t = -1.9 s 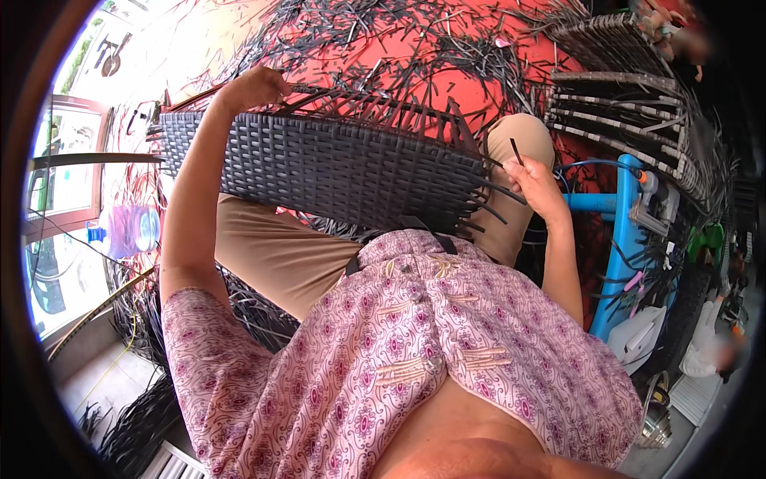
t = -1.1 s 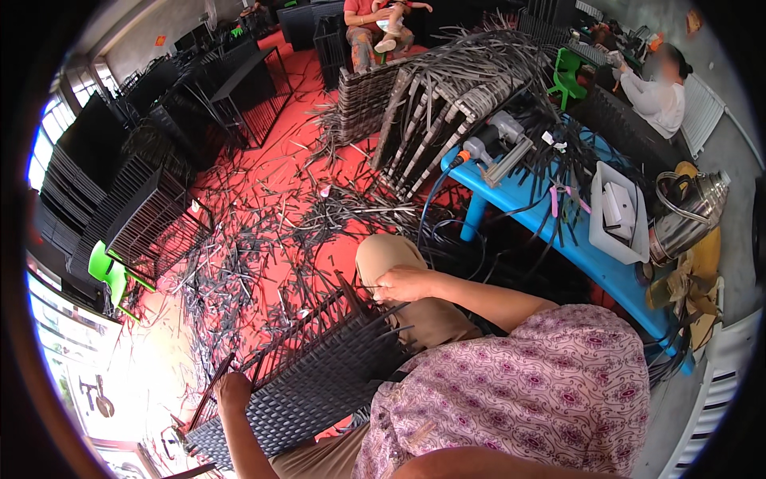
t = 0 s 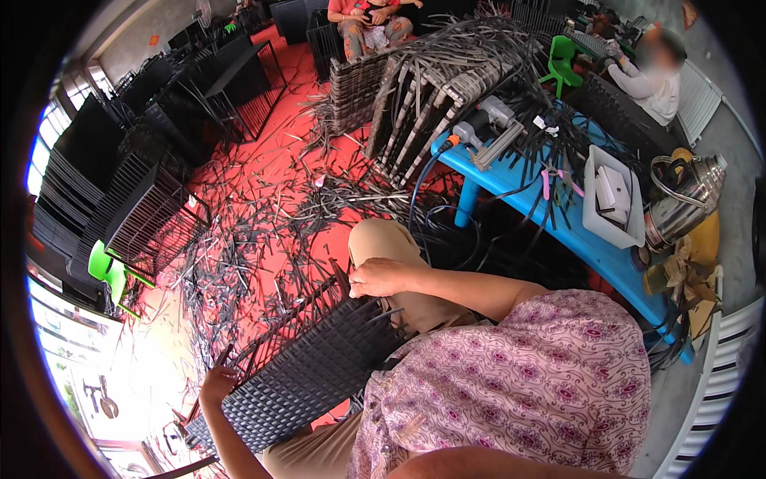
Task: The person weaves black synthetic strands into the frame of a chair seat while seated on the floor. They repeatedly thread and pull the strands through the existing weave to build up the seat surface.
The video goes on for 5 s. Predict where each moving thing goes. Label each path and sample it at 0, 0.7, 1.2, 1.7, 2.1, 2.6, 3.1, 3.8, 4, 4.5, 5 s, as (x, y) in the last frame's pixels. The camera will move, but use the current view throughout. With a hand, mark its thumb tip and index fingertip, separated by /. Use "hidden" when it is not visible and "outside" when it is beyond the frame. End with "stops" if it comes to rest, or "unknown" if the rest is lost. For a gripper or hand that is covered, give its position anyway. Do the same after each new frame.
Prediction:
single short black strand: (358, 283) (364, 266) (363, 271) (342, 67) hidden hidden hidden hidden hidden hidden hidden
left hand: (234, 381)/(234, 375) (226, 389)/(228, 384) (226, 388)/(225, 383) (230, 384)/(229, 379) (229, 389)/(228, 386) (232, 383)/(229, 381) (232, 387)/(229, 386) (229, 392)/(227, 391) (229, 393)/(227, 392) (230, 388)/(228, 386) (229, 398)/(227, 395)
right hand: (354, 293)/(364, 294) (365, 278)/(380, 276) (362, 283)/(377, 281) outside outside outside/(360, 9) outside outside (367, 90)/(376, 96) outside outside/(366, 7)

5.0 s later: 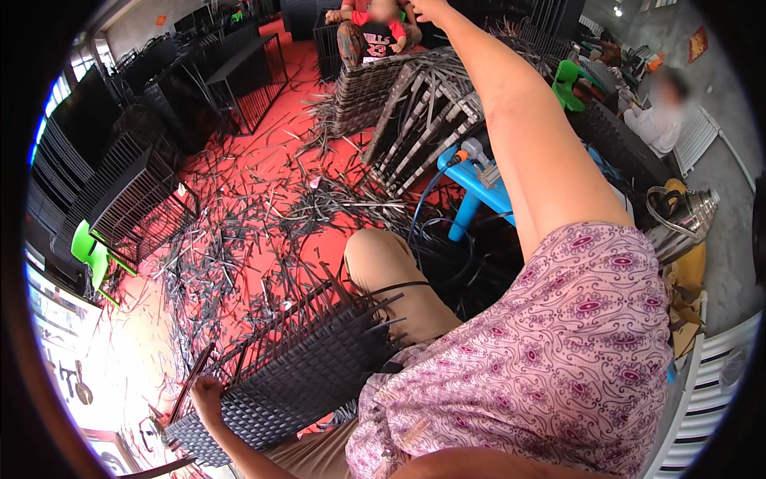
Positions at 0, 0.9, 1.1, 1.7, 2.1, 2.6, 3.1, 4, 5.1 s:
bundle of black strands: (194, 374) (197, 365) (197, 363) (198, 363) (197, 365) (198, 361) (199, 358) (196, 359) (191, 384)
left hand: (218, 387)/(216, 385) (221, 379)/(218, 377) (220, 376)/(218, 374) (221, 376)/(219, 373) (219, 377)/(218, 374) (220, 374)/(219, 373) (221, 375)/(220, 373) (219, 383)/(217, 381) (227, 366)/(224, 364)
right hand: outside/(407, 4) outside outside outside/(423, 10) (421, 2)/(426, 12) (426, 7)/(432, 16) (438, 22)/(440, 29) (407, 15)/(407, 24) (419, 54)/(415, 55)

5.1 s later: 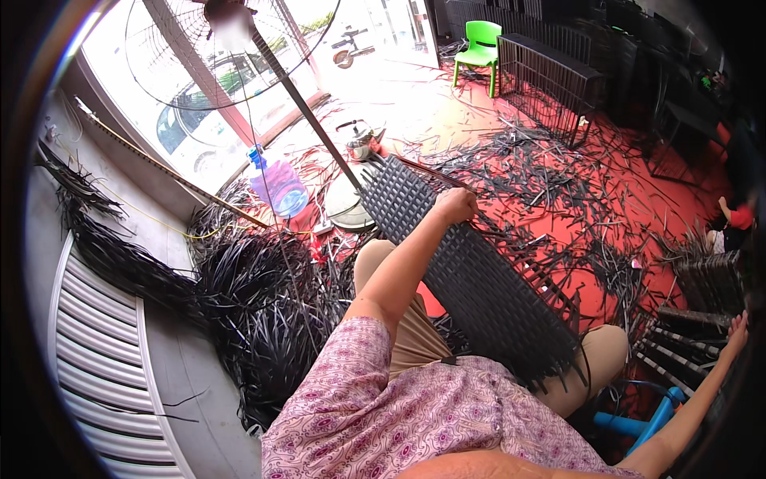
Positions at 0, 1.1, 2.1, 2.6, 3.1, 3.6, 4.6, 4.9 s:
black woven chair seat frame: (476, 273) (481, 283) (484, 285) (482, 285) (479, 289) (468, 274) stops
bundle of black strands: (440, 181) (462, 181) (460, 180) (457, 181) (439, 177) stops
single short black strand: hidden hidden hidden hidden (598, 330) (510, 218) hidden hidden
left hand: (471, 217)/(472, 213) (460, 213)/(460, 210) (463, 209)/(464, 206) (464, 208)/(464, 207) (469, 210)/(471, 207) (468, 207)/(470, 205) (460, 209)/(465, 210) (449, 206)/(456, 207)
right hand: (746, 315)/(745, 311) (753, 280)/(746, 281) unknown

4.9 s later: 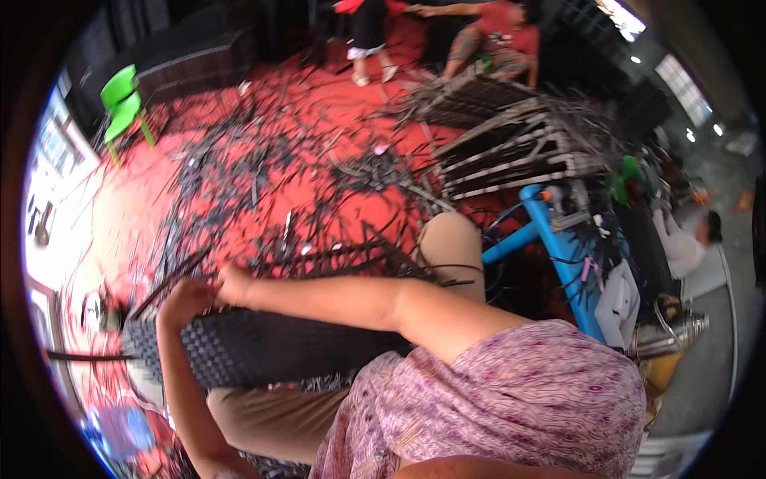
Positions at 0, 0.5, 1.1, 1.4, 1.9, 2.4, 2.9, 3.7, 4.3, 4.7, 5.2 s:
black woven chair seat frame: (287, 333) (274, 330) (268, 333) (270, 333) (267, 333) (270, 332) (264, 336) (261, 334) stops
bundle of black strands: (171, 279) (161, 289) (177, 278) (179, 278) (181, 272) (185, 267) (175, 272) (175, 270) (160, 276) stops
left hand: (210, 299)/(214, 292) (201, 281)/(205, 272) (190, 288)/(193, 279) (194, 287)/(200, 280) (200, 293)/(208, 284) (188, 287)/(191, 275) (172, 282)/(173, 272) (182, 294)/(185, 287) (153, 282)/(154, 274) (161, 288)/(164, 288) (161, 295)/(163, 286)
right hand: (215, 302)/(215, 291) (215, 271)/(219, 276) (206, 284)/(211, 283) (210, 288)/(216, 282) (208, 295)/(216, 290) (200, 263)/(206, 267) (182, 286)/(186, 285) (184, 297)/(188, 292) (161, 290)/(166, 293) (174, 300)/(177, 296) (172, 301)/(179, 293)

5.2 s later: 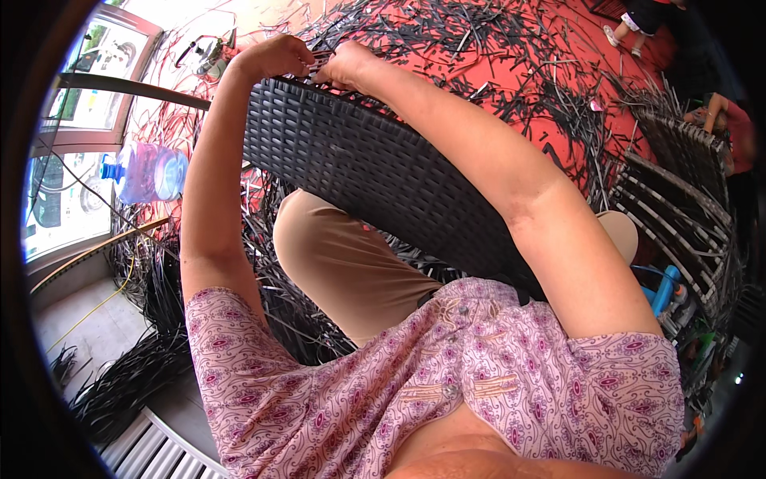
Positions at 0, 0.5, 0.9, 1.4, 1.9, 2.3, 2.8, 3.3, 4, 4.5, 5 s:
black woven chair seat frame: (389, 170) (401, 171) (423, 195) (429, 191) (436, 180) (434, 180) (442, 181) (446, 184) (439, 185) (447, 185) (449, 185)
left hand: (302, 70)/(310, 62) (283, 63)/(287, 61) (260, 66)/(262, 69) (269, 77)/(258, 76) (261, 61)/(260, 62) (257, 70)/(259, 63) (262, 62)/(266, 57) (265, 51)/(264, 52) (268, 67)/(264, 63) (261, 52)/(262, 49) (260, 67)/(250, 64)
right hand: (314, 82)/(328, 79) (391, 69)/(406, 70) (596, 195)/(598, 208) (601, 246)/(600, 255) (603, 255)/(601, 258) (603, 259)/(602, 264) (602, 257)/(602, 263) (605, 256)/(603, 261) stops

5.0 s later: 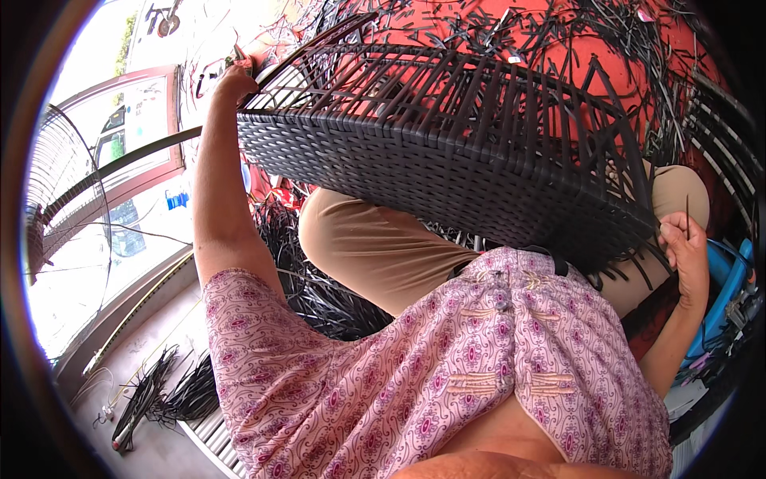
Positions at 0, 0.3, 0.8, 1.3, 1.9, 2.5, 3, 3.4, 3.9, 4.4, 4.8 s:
black woven chair seat frame: (449, 158) (445, 158) (447, 159) (445, 158) (446, 159) (445, 142) (470, 143) (470, 149) (465, 140) (457, 137) (465, 134)
bundle of black strands: (302, 49) (302, 50) (299, 49) (302, 49) (301, 48) (312, 28) (316, 42) (317, 44) (319, 42) (312, 45) (318, 42)
single short black strand: (688, 218) (688, 217) (687, 217) (688, 216) (689, 216) (687, 234) (663, 192) (660, 193) (659, 195) (660, 190) (662, 196)
left hand: (253, 86)/(244, 87) (255, 90)/(244, 93) (251, 90)/(242, 91) (256, 91)/(245, 91) (254, 88)/(251, 85) (262, 60)/(259, 59) (258, 60)/(260, 62) (261, 62)/(262, 66) (260, 68)/(259, 63) (268, 71)/(256, 62) (270, 68)/(250, 65)

